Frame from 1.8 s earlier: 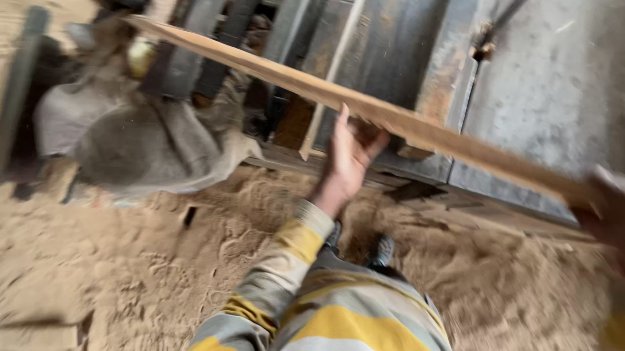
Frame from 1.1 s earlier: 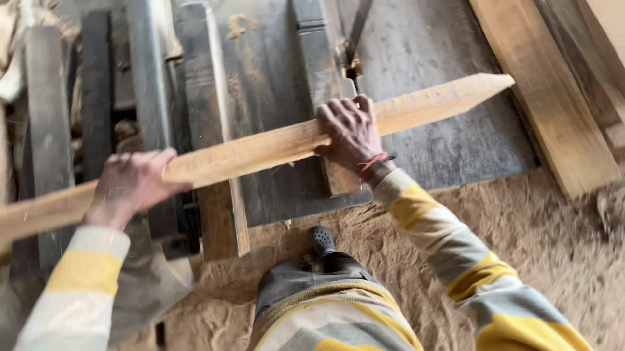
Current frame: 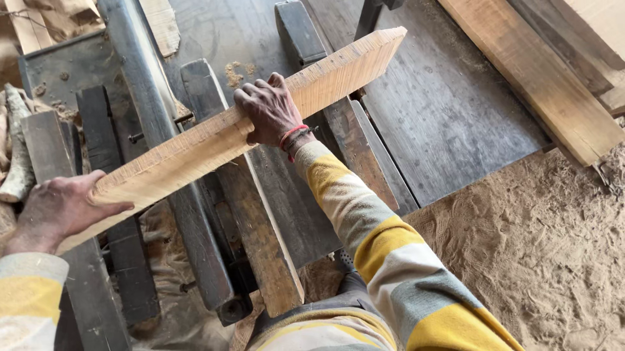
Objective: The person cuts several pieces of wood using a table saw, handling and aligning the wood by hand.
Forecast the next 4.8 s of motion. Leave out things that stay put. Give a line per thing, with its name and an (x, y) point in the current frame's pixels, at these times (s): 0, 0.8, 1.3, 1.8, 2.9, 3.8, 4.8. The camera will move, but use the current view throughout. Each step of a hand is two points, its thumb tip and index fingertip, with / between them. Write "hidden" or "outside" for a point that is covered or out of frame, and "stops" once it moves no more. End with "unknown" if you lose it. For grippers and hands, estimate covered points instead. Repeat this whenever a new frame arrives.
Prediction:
wide wooden plank: (190, 156) (186, 152) (183, 151) (169, 158) (456, 215) (346, 203) (327, 211)
left hand: (130, 211)/(104, 178) (125, 209)/(99, 173) (125, 209)/(97, 171) (125, 219)/(103, 183) (461, 268)/(424, 245) (385, 233)/(405, 211) (312, 209)/(281, 203)
right hand: (253, 137)/(243, 101) (250, 139)/(237, 96) (248, 136)/(232, 93) (243, 139)/(226, 96) (527, 227)/(477, 211) (411, 236)/(427, 220) (358, 196)/(370, 172)

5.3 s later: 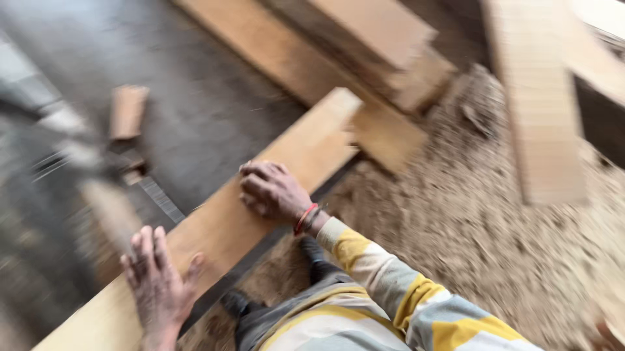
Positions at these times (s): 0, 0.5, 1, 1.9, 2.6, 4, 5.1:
wide wooden plank: (200, 249) outside stops
thin wooden strip: hidden hidden (599, 37) (431, 96) (157, 324) outside outside
left hand: (195, 257)/(151, 231) (406, 167)/(405, 145) (547, 146)/(553, 122) (525, 101)/(481, 92) outside/(150, 334) outside outside
right hand: (240, 198)/(242, 186) (496, 144)/(494, 145) outside (567, 177)/(573, 182) (157, 345)/(155, 343) outside outside

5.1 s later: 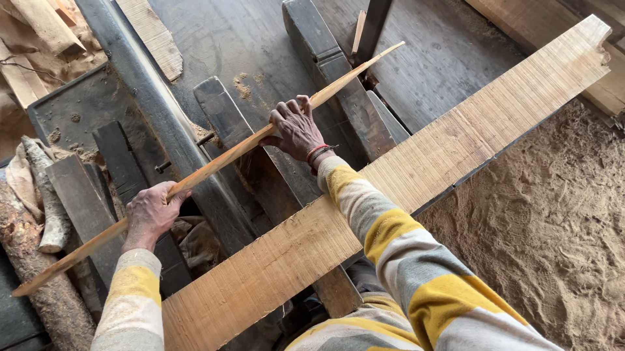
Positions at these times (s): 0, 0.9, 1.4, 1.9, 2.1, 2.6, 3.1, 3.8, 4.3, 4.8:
wide wooden plank: (386, 190) (386, 190) (386, 190) (386, 190) (386, 190) (386, 190) (386, 190) (386, 190) (370, 248) (338, 260)
thin wooden strip: (215, 166) (215, 159) (214, 159) (214, 158) (215, 158) (205, 173) (316, 281) (368, 300) stops
left hand: (190, 192)/(182, 190) (189, 186)/(184, 187) (189, 185)/(184, 185) (190, 185)/(183, 186) (192, 185)/(185, 185) (194, 196)/(178, 192) (293, 306)/(281, 287) (321, 330)/(302, 322) (355, 280)/(330, 227) (321, 295)/(295, 243)
right hand: (259, 146)/(274, 122) (259, 141)/(276, 118) (260, 141)/(275, 118) (260, 141)/(276, 118) (261, 140)/(277, 118) (265, 153)/(279, 123) (387, 251)/(389, 225) (417, 252)/(411, 236) (412, 217)/(404, 189) (394, 218)/(378, 200)

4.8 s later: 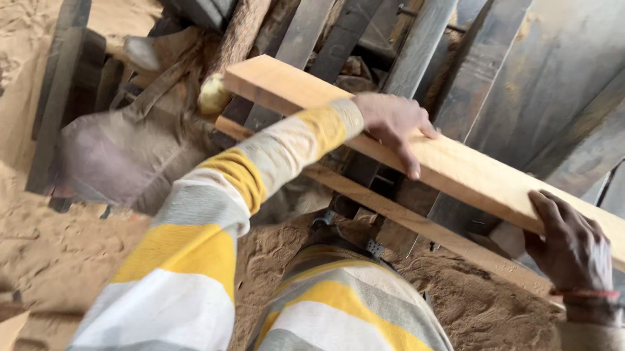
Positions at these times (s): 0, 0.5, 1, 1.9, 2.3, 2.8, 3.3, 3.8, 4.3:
wide wooden plank: (469, 175) (477, 144) (534, 156) (544, 151) (511, 144) (519, 191) (519, 191) (509, 190) (459, 154)
thin wooden strip: (410, 220) (410, 220) (410, 220) (410, 220) (426, 239) (451, 281) (448, 258) (475, 206) (466, 124)
left hand: (415, 180)/(431, 138) (376, 104)/(379, 68) (360, 91)/(343, 63) (363, 85)/(352, 51) (376, 201)/(400, 174) (412, 262)/(415, 250) (379, 244)/(377, 208) (373, 166)/(403, 150) (397, 114)/(398, 93)
right hand: (516, 223)/(533, 197) (490, 172)/(513, 154) (530, 184)/(559, 179) (584, 245)/outside (526, 215)/(585, 184) (476, 328)/(484, 312) (476, 288)/(475, 269) (527, 244)/(534, 198) (570, 194)/(600, 173)

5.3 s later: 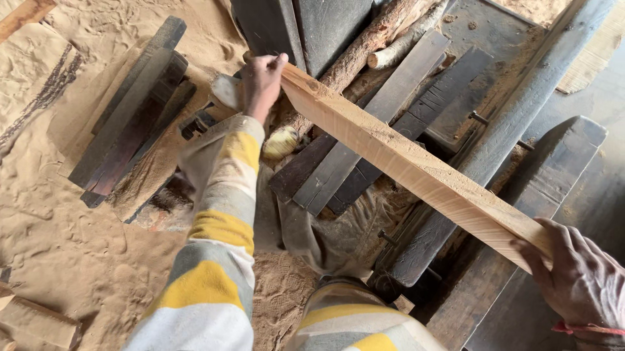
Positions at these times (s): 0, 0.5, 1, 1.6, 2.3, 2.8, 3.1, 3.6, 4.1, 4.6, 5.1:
wide wooden plank: (439, 193) (445, 190) (534, 232) (532, 240) outside (616, 290) (620, 295) (618, 261) (608, 234) (606, 229) (614, 225)
thin wooden strip: (439, 169) (445, 172) (487, 185) (509, 203) (542, 215) (583, 239) (595, 247) (592, 210) (589, 184) (599, 181) (618, 180)
left hand: (281, 55)/(278, 72) (272, 55)/(272, 64) (421, 151)/(427, 106) (423, 171)/(424, 142) (519, 237)/(509, 198) (515, 231)/(509, 194) (517, 235)/(508, 198) (540, 222)/(533, 179) (548, 209)/(549, 162) (553, 204)/(555, 157) (567, 201)/(569, 154)
right hand: (513, 242)/(541, 226) (510, 229)/(538, 221) (508, 230)/(550, 218) (529, 253)/(586, 242) outside outside outside outside outside outside outside

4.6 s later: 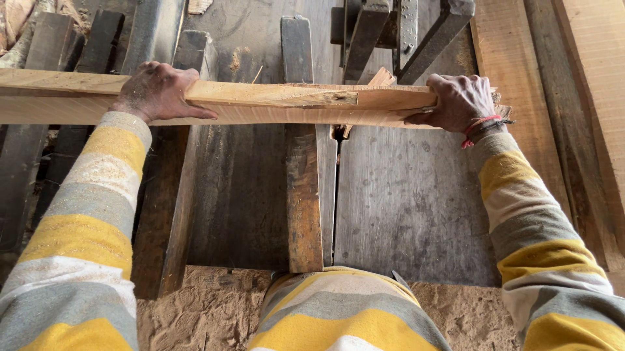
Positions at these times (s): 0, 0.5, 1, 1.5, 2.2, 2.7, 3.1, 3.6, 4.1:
wide wooden plank: (229, 114) (235, 108) (235, 107) (232, 107) (166, 109) (180, 146) (203, 185) (243, 183) (243, 183)
thin wooden strip: (146, 88) (154, 79) (153, 78) (151, 78) (151, 78) (156, 130) (196, 191) (241, 212) (236, 195)
jagged plank end offcut: hidden hidden hidden hidden (472, 92) (432, 142) (432, 142) hidden hidden
left hand: (213, 121)/(186, 89) (216, 112)/(188, 81) (216, 113)/(189, 80) (217, 114)/(194, 76) (210, 109)/(183, 78) (204, 166)/(181, 137) (294, 202)/(288, 198) (303, 238)/(311, 213) (309, 228)/(322, 202)
right hand: (405, 125)/(435, 100) (409, 121)/(439, 96) (409, 120)/(439, 96) (408, 121)/(441, 100) (450, 130)/(472, 111) (331, 210)/(341, 178) (416, 244)/(415, 223) (431, 272)/(430, 249) (431, 245)/(438, 239)

